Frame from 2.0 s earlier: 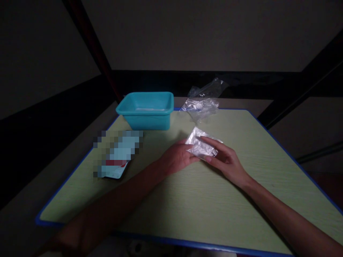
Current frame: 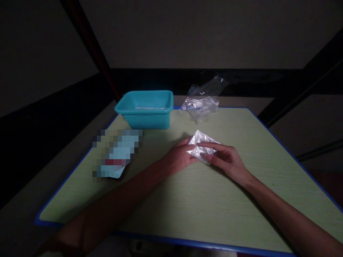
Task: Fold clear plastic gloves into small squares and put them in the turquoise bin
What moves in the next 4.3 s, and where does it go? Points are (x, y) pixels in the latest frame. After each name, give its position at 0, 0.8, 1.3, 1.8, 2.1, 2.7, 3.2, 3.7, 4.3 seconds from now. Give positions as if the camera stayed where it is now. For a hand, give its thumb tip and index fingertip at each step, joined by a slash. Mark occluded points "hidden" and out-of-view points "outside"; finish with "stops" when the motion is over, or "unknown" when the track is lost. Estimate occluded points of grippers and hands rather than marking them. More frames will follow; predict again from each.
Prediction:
folded clear plastic glove: (203, 146) (198, 140) (201, 145) (200, 146) (200, 147) (201, 151) (200, 152) (201, 151) (206, 144)
left hand: (198, 147)/(202, 139) (196, 146)/(200, 135) (198, 147)/(201, 136) (195, 141)/(198, 132) (196, 142)/(197, 131) (197, 143)/(196, 128) (192, 137)/(191, 127) (163, 118)/(159, 116) (168, 117)/(162, 117)
right hand: (204, 156)/(197, 147) (207, 146)/(210, 140) (201, 151)/(208, 142) (203, 151)/(210, 131) (203, 152)/(205, 128) (201, 157)/(195, 148) (200, 159)/(193, 148) (200, 159)/(193, 148) (204, 149)/(200, 143)

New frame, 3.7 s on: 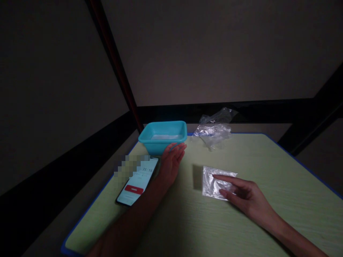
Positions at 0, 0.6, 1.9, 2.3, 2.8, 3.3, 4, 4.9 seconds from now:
folded clear plastic glove: (218, 183) (222, 174) (240, 157) (253, 138) (187, 143) (193, 157) stops
turquoise plastic bin: (163, 137) (166, 137) (186, 154) (187, 163) stops
left hand: (179, 147)/(175, 145) (183, 147)/(178, 147) (192, 159)/(194, 173) (194, 177)/(200, 190) (197, 174)/(201, 182) (197, 176)/(203, 191) stops
right hand: (218, 192)/(209, 179) (221, 181)/(216, 173) (243, 161)/(245, 155) (253, 147)/(255, 138) (196, 147)/(182, 143) (199, 157)/(177, 159) (198, 161)/(180, 159) (196, 153)/(191, 163)

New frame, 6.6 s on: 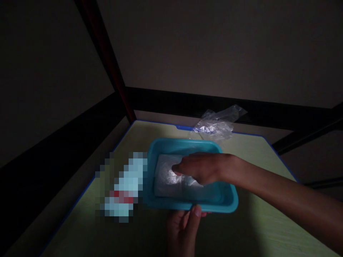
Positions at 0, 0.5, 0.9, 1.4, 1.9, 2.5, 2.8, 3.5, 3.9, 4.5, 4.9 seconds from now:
left hand: (201, 202)/(202, 211) (201, 202)/(202, 210) (199, 202)/(203, 210) (200, 202)/(204, 210) (201, 202)/(204, 211) (200, 202)/(204, 210) (200, 202)/(204, 210) (201, 202)/(204, 211) (201, 201)/(205, 210) (199, 199)/(203, 204) (197, 194)/(200, 196)

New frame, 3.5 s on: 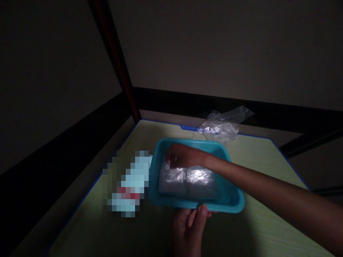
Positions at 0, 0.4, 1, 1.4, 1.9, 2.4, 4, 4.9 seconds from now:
folded clear plastic glove: (201, 182) (200, 180) (200, 180) (201, 175) (184, 138) (179, 133) stops
turquoise plastic bin: (196, 177) (195, 176) (194, 172) (191, 166) (174, 135) (169, 132) stops
loose clear plastic glove: (217, 131) (217, 131) (217, 131) (217, 131) (217, 131) (217, 131) hidden (215, 174)
left hand: (207, 202)/(209, 211) (207, 201)/(210, 211) (206, 199)/(209, 204) (203, 194)/(206, 196) (185, 143)/(186, 150) (177, 136)/(182, 140) unknown
right hand: (172, 167)/(167, 166) (177, 161)/(170, 158) (222, 152)/(221, 150) (260, 166)/(254, 160) (281, 188)/(267, 178) (275, 194)/(262, 183) (225, 166)/(224, 155) (237, 171)/(238, 161)

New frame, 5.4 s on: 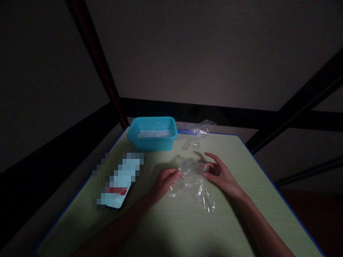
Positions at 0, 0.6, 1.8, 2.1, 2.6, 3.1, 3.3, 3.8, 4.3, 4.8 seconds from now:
loose clear plastic glove: (193, 180) (192, 180) (194, 179) (192, 183) (191, 178) (199, 186) (188, 185) (195, 188) (193, 182) (192, 186)
left hand: (183, 171)/(183, 180) (180, 168)/(178, 174) (172, 169)/(177, 169) (171, 166)/(174, 165) (176, 185)/(186, 175) (205, 231)/(209, 222) (204, 229)/(208, 218) (189, 211)/(198, 189) (187, 213)/(196, 189) (193, 225)/(208, 212)
right hand: (202, 174)/(204, 155) (204, 176)/(202, 165) (214, 163)/(211, 165) (210, 167)/(214, 161) (208, 171)/(191, 176) (207, 180)/(199, 160) (202, 174)/(202, 159) (203, 172)/(208, 153) (223, 163)/(231, 149) (208, 171)/(202, 170)

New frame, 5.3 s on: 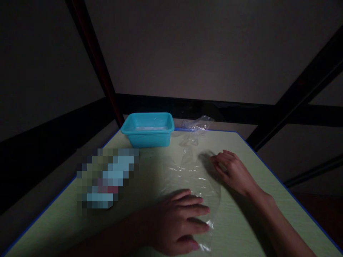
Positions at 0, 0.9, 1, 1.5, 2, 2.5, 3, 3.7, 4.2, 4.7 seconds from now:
loose clear plastic glove: (192, 187) (197, 190) (196, 193) (196, 193) (196, 193) (194, 192) (195, 194) (195, 197) (200, 196) (201, 188)
left hand: (199, 251)/(209, 232) (179, 186)/(184, 180) (179, 184)/(183, 182) (183, 192)/(184, 171) (183, 189)/(184, 171) (175, 180)/(181, 178) (179, 180)/(181, 171) (178, 183)/(185, 172) (175, 177)/(182, 174) (187, 205)/(196, 197)
right hand: (212, 165)/(206, 165) (201, 168)/(196, 162) (197, 173)/(192, 164) (188, 181)/(185, 162) (196, 159)/(194, 153) (194, 155)/(195, 156) (200, 168)/(199, 171) (196, 199)/(188, 169) (215, 168)/(207, 165) (205, 189)/(198, 169)

